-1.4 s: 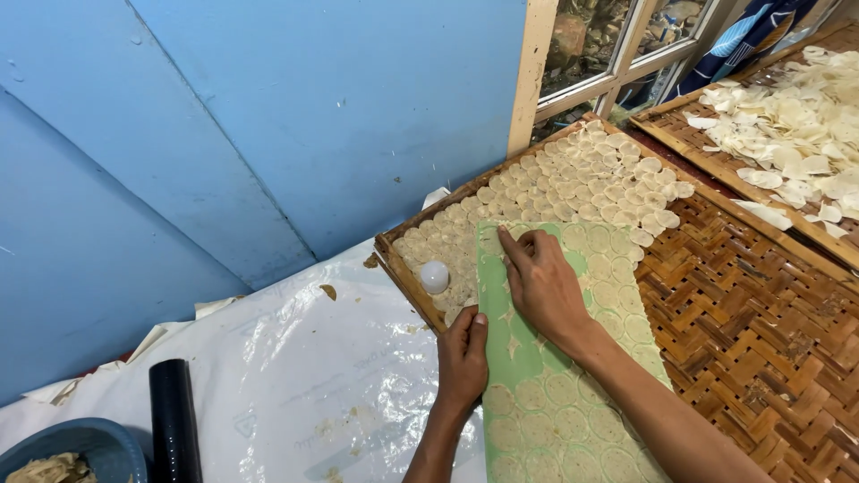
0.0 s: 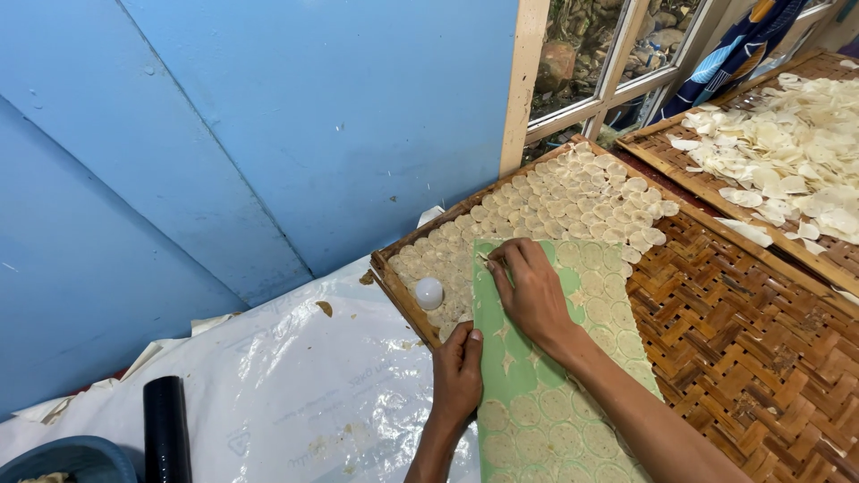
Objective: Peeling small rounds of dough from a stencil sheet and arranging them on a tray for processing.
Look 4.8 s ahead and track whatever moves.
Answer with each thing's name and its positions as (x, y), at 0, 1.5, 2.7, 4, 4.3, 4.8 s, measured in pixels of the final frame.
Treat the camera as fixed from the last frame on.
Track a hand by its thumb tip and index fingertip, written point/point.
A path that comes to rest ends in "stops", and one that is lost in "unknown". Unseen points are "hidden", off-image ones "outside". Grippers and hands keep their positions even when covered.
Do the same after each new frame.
green stencil sheet with dough: (564, 382) (565, 360) (564, 357) (556, 357) stops
small dough round: (487, 260) (648, 251) (642, 235) stops
right hand: (493, 266)/(494, 258) (655, 248)/(656, 246) (577, 252)/(579, 247) (520, 257)/(522, 250) (519, 261)/(521, 252) (518, 265)/(520, 255)

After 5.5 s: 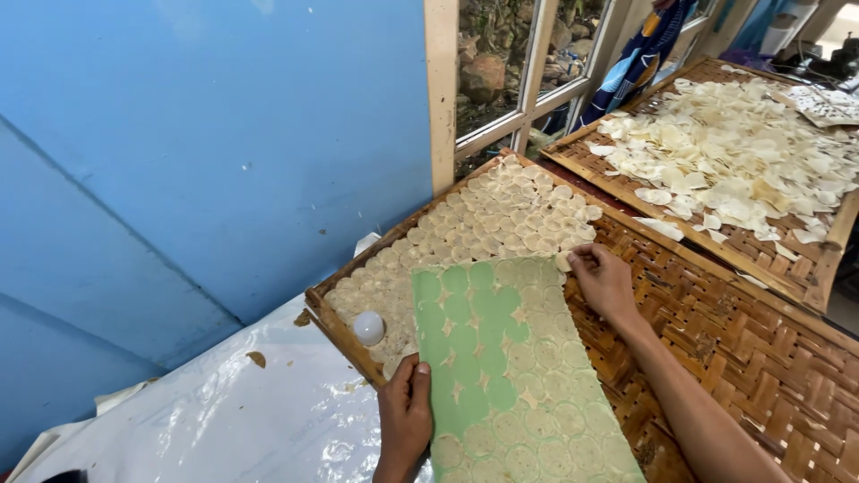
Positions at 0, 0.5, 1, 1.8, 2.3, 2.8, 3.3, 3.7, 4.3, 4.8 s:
small dough round: (565, 260) (601, 218) (601, 227) (596, 228) (596, 228) (596, 228) (596, 228) (596, 228) hidden hidden
small dough round: hidden (510, 270) (510, 270) (510, 270) (522, 273) (515, 275) (526, 287) (594, 253) (603, 217) (606, 220)
right hand: (570, 258)/(573, 255) (601, 218)/(604, 220) (603, 220)/(607, 221) (514, 284)/(510, 265) (517, 282)/(523, 264) (515, 281)/(518, 270) (531, 287)/(533, 275) (598, 250)/(600, 247) (610, 217)/(614, 209) (619, 221)/(629, 214)

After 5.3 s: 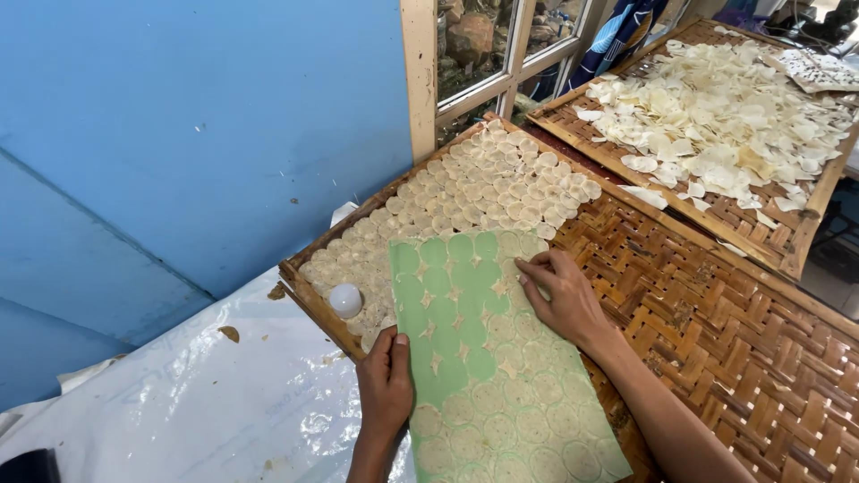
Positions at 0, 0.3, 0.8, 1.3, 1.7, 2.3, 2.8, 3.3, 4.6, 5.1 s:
small dough round: (518, 270) (518, 270) (519, 269) (521, 270) (557, 247) (599, 199) (601, 196) stops
small dough round: hidden hidden hidden hidden hidden (537, 265) (537, 265) (537, 265) (545, 267) (566, 250)
right hand: (525, 279)/(518, 262) (521, 276)/(521, 266) (519, 279)/(520, 263) (520, 275)/(521, 261) (563, 249)/(564, 241) (603, 193)/(606, 192) (612, 189)/(614, 185) (551, 265)/(544, 253) (544, 272)/(548, 255) (568, 252)/(566, 239)

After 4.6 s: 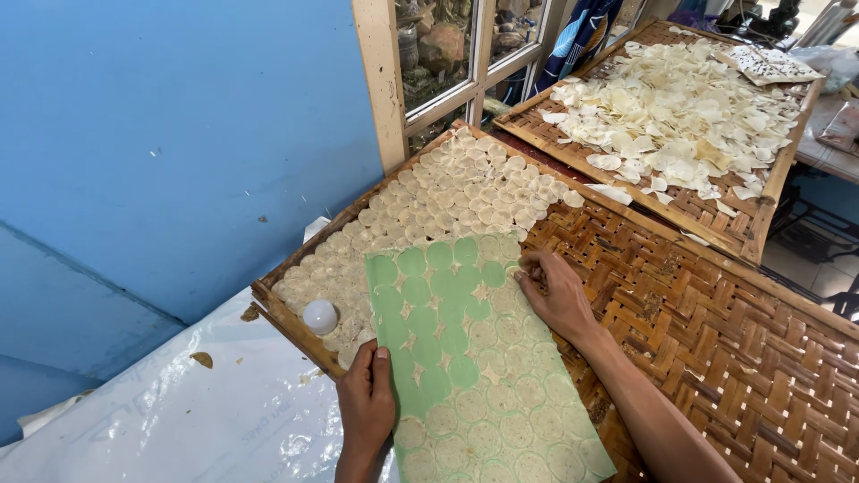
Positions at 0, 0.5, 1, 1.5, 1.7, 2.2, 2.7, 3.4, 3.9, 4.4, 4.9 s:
small dough round: (518, 272) (538, 254) (559, 211) stops
right hand: (519, 276)/(522, 260) (542, 255)/(539, 243) (561, 203)/(566, 202) (569, 200)/(570, 198) (561, 219)/(560, 212) (523, 307)/(508, 293) (546, 296)/(531, 290) (543, 298)/(529, 291) (542, 298)/(533, 296) (533, 306)/(530, 296) (541, 307)/(532, 285)

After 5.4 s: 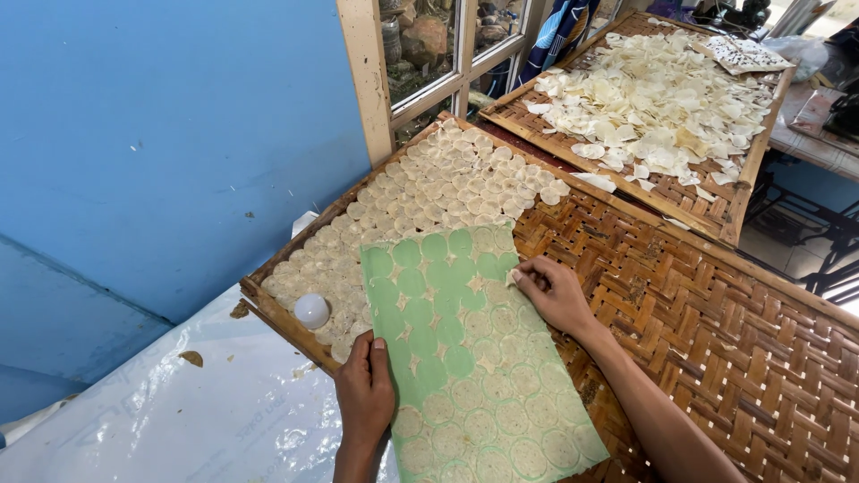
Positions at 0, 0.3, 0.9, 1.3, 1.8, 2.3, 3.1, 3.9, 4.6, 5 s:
small dough scrap: (513, 276) (520, 265) (525, 241) (523, 249) stops
small dough round: (497, 291) (497, 291) (497, 291) (497, 291) (526, 289) (539, 212) (536, 205) stops
right hand: (516, 278)/(516, 277) (524, 270)/(522, 259) (541, 268)/(530, 242) (546, 272)/(531, 259) (531, 287)/(528, 280) (544, 210)/(546, 205) (521, 240)/(520, 235) (508, 249)/(503, 234) (511, 246)/(515, 234) (515, 246)/(512, 236)

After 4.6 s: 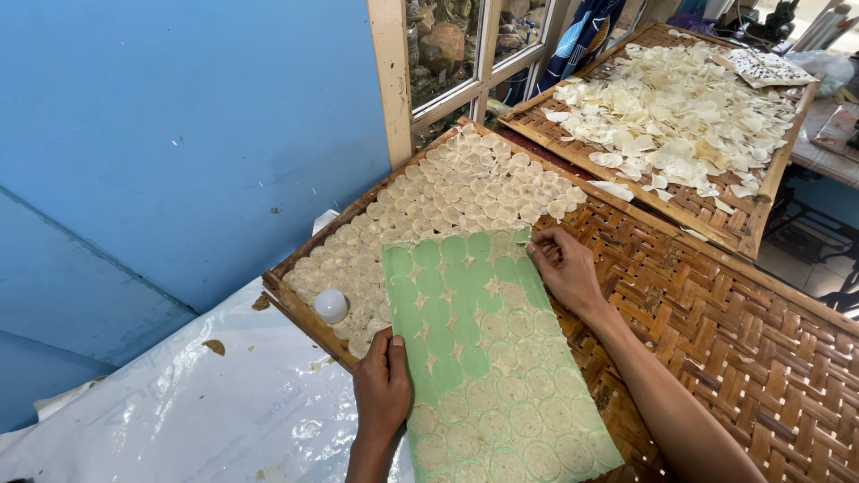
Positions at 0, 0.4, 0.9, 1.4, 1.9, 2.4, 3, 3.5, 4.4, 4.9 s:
small dough round: (521, 241) (521, 241) (522, 240) (543, 248) (541, 226) (542, 218) stops
right hand: (530, 250)/(534, 239) (534, 251)/(531, 240) (529, 248)/(521, 238) (554, 245)/(552, 238) (548, 219)/(552, 219) (546, 215)/(554, 214) (550, 213)/(553, 210) (556, 210)/(552, 207) (516, 260)/(513, 245) (506, 253)/(514, 251)

